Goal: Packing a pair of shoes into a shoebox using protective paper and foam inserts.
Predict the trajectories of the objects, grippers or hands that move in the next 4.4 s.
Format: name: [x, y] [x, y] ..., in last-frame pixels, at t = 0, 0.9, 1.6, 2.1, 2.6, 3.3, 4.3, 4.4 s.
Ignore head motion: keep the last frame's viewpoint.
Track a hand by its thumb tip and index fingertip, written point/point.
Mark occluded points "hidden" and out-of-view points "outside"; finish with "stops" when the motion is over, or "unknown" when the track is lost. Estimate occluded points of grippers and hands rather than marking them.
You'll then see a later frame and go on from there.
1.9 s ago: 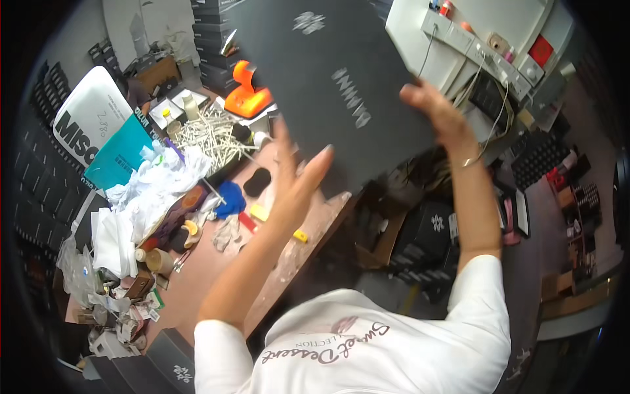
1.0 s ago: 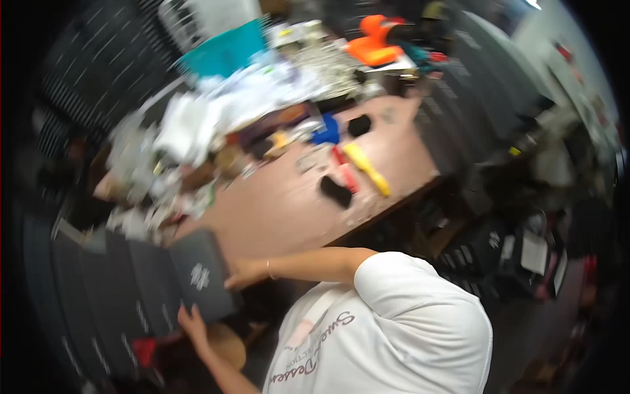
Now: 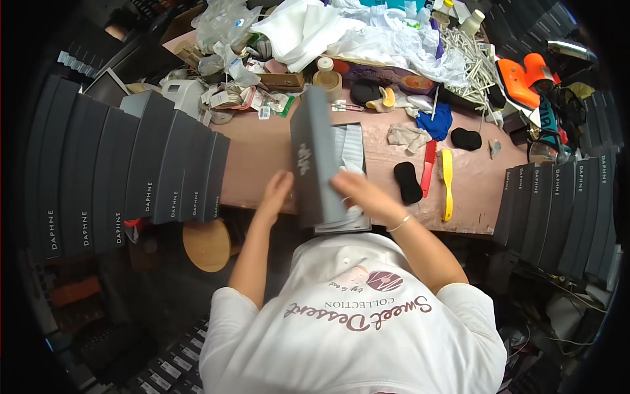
gray shoebox lid: [313, 158] [256, 174] stops
ribbed translucent foam sheet: [348, 158] [331, 159] [277, 141] [284, 152] [288, 150] [272, 146] stops
light blue high-heeled shoe with bow: hidden hidden [318, 154] [318, 154] [331, 166] [299, 172] [306, 182] [305, 182]
white foam toe insert: hidden hidden [332, 168] [332, 168] [345, 157] [337, 172] [345, 179] [349, 192]
small crumpled white paper wad: hidden [405, 160] [332, 158] [288, 159] [294, 157] hidden [284, 160] [284, 160]
left hand: [287, 176]/[284, 172] [330, 200]/[334, 185] [279, 178]/[289, 178] [284, 154]/[288, 150] [297, 160]/[295, 143] [281, 159]/[311, 166] [289, 160]/[318, 173] [291, 160]/[320, 173]
right hand: [334, 179]/[330, 179] [397, 156]/[394, 159] [271, 195]/[269, 186] [338, 193]/[343, 176] [352, 186]/[360, 193] [344, 174]/[353, 167] [347, 181]/[354, 172] [356, 175]/[364, 169]

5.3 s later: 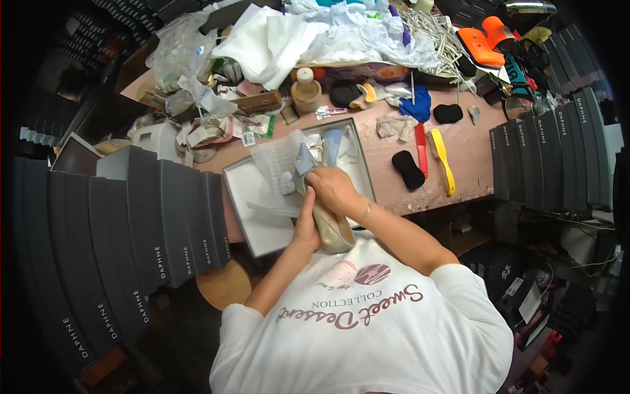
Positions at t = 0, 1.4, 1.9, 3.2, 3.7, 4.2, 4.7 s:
light blue high-heeled shoe with bow: [323, 202] [280, 217] [267, 207] [259, 202] stops
light blue high-heeled shoe with bow: [333, 153] [333, 153] [333, 153] [349, 178] [365, 185] [352, 187] [351, 174]
white foam toe insert: [313, 179] [270, 200] [260, 189] [252, 194] stops
white foam toe insert: hidden hidden hidden [333, 162] [353, 185] [351, 210] [352, 198]
white foam toe insert: hidden hidden hidden [353, 150] [357, 175] [368, 191] hidden
small crumpled white paper wad: [286, 183] [286, 183] [288, 178] [372, 143] [372, 159] [372, 176] hidden
left hand: [305, 187]/[327, 185] [267, 211]/[288, 205] [254, 197]/[277, 197] [325, 175]/[317, 149] [343, 192]/[334, 169] [343, 193]/[334, 176] [341, 188]/[332, 168]
right hand: [313, 184]/[313, 180] [300, 177]/[294, 157] [289, 189]/[286, 176] [362, 149]/[360, 139] [359, 181]/[348, 159] [370, 189]/[353, 174] [381, 57]/[375, 51]

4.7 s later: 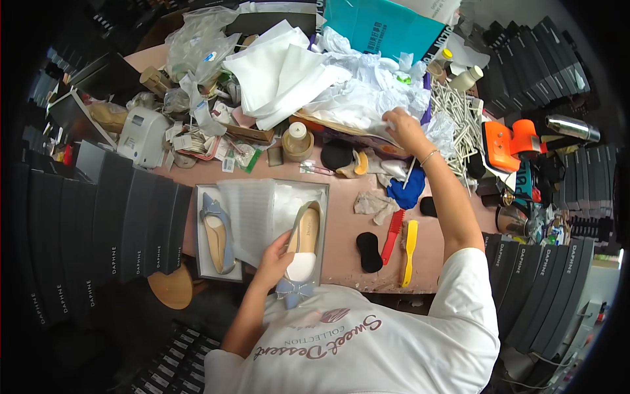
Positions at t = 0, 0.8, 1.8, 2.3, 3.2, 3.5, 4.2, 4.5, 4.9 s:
light blue high-heeled shoe with bow: [302, 253] [292, 240] [255, 274] [264, 321] [284, 289] [282, 283] [279, 308] [286, 286] [286, 276]
white foam toe insert: [300, 266] [293, 260] [260, 273] [282, 293] [284, 247] [273, 239] hidden hidden hidden
left hand: [293, 254]/[293, 230] [282, 249]/[277, 226] [251, 261]/[246, 238] [271, 266]/[286, 251] [287, 262]/[287, 250] [273, 250]/[251, 228] [250, 268]/[299, 249] [274, 254]/[292, 253] [279, 250]/[298, 242]
right hand: [389, 130]/[385, 122] [346, 120]/[356, 123] [307, 261]/[310, 253] [311, 271]/[300, 257] [294, 262]/[296, 238] [286, 286]/[289, 264] [328, 261]/[324, 258] [360, 175]/[372, 168] [370, 163]/[365, 158]

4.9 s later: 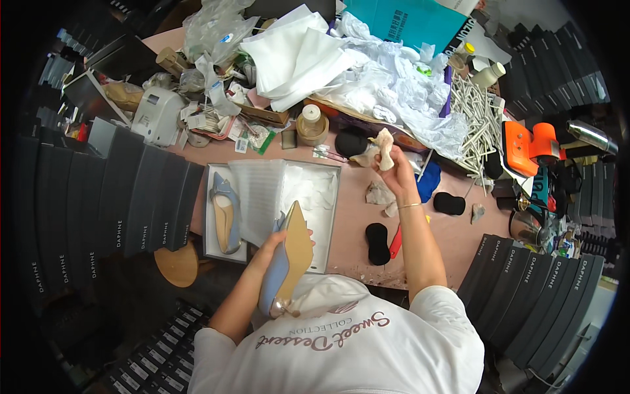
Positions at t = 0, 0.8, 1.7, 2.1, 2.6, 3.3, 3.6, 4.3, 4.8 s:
light blue high-heeled shoe with bow: [225, 213] [225, 213] [225, 213] [225, 213] [225, 213] [225, 213] [225, 213] [224, 206] [237, 260]
light blue high-heeled shoe with bow: [287, 259] [273, 263] [271, 269] [266, 261] [272, 273] [279, 287] [275, 277] [311, 216] [311, 216]
yellow cleaning sponge: [384, 148] [312, 109] [377, 179] [327, 113] [282, 274] [284, 249] [270, 276] [332, 210] [293, 178]
clear bottle with white cap: [311, 119] [306, 120] [370, 138] [309, 128] [311, 119] stops
left hand: [286, 232]/[306, 227] [265, 233]/[289, 226] [261, 235]/[288, 228] [246, 231]/[277, 219] [258, 237]/[287, 230] [266, 253]/[297, 252] [261, 243]/[295, 242] [248, 213]/[222, 191] [235, 294]/[244, 255]
right hand: [387, 152]/[382, 146] [316, 116]/[310, 102] [394, 168]/[384, 162] [326, 119]/[323, 100] [287, 286]/[287, 280] [289, 278]/[290, 274] [281, 273]/[284, 270] [329, 215]/[333, 216] [294, 188]/[296, 189]

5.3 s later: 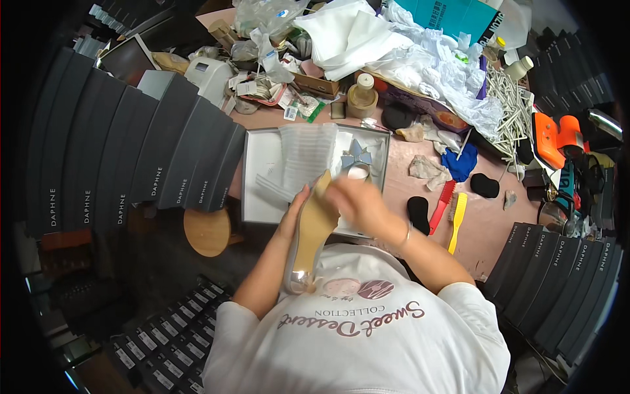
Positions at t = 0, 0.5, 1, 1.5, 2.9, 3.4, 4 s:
ribbed translucent foam sheet: [305, 160] [305, 160] [305, 160] [305, 160] [315, 163] [315, 141] [315, 141]
light blue high-heeled shoe with bow: [311, 232] [321, 243] [321, 239] [318, 244] [283, 186] [309, 165] hidden
yellow cleaning sponge: [325, 184] [328, 195] [331, 210] [321, 193] [403, 169] stops
white tissue paper sheet: hidden hidden hidden hidden [457, 74] [436, 54] [419, 43]
left hand: [306, 186]/[332, 185] [315, 202]/[334, 191] [315, 195]/[340, 189] [306, 195]/[331, 185] [290, 146]/[286, 138] [314, 167]/[299, 146] [386, 118]/[341, 66]
right hand: [330, 190]/[335, 187] [326, 215]/[331, 211] [336, 221]/[341, 218] [322, 213]/[328, 210] [317, 207]/[316, 195] [440, 57]/[450, 54] [437, 34]/[435, 33]

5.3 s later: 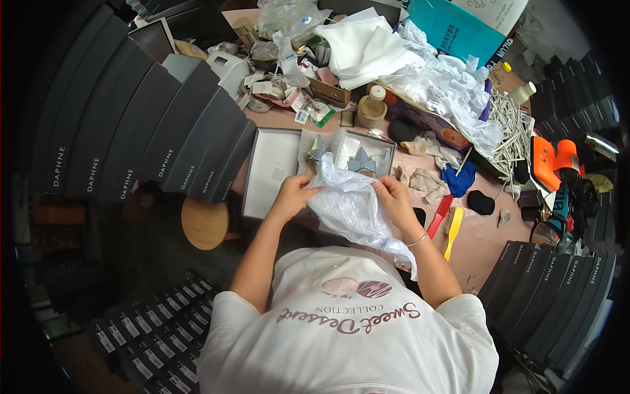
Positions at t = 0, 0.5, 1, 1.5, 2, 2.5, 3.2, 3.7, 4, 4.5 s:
white tissue paper sheet: [354, 207] [330, 174] [307, 166] [349, 174] [354, 175] [359, 164] [448, 82] [467, 90] stops
white tissue paper piece: hidden [456, 154] [427, 174] [473, 98] [462, 102] [462, 102] [477, 99] [477, 137] [473, 144] [460, 142]
left hand: [323, 190]/[321, 187] [269, 172]/[274, 167] [285, 138]/[288, 132] [341, 158]/[343, 150] [345, 166]/[347, 161] [349, 149]/[351, 143] [437, 110]/[445, 108] [436, 132]/[435, 132] [440, 122]/[448, 118] [440, 115]/[452, 102]
right hand: [370, 184]/[373, 192] [472, 173]/[465, 170] [453, 161]/[450, 157] [475, 125]/[473, 115] [438, 135]/[438, 137] [449, 128]/[448, 126] [479, 119]/[475, 118] [496, 165]/[489, 162] [489, 167]/[484, 164] [486, 143]/[480, 143]

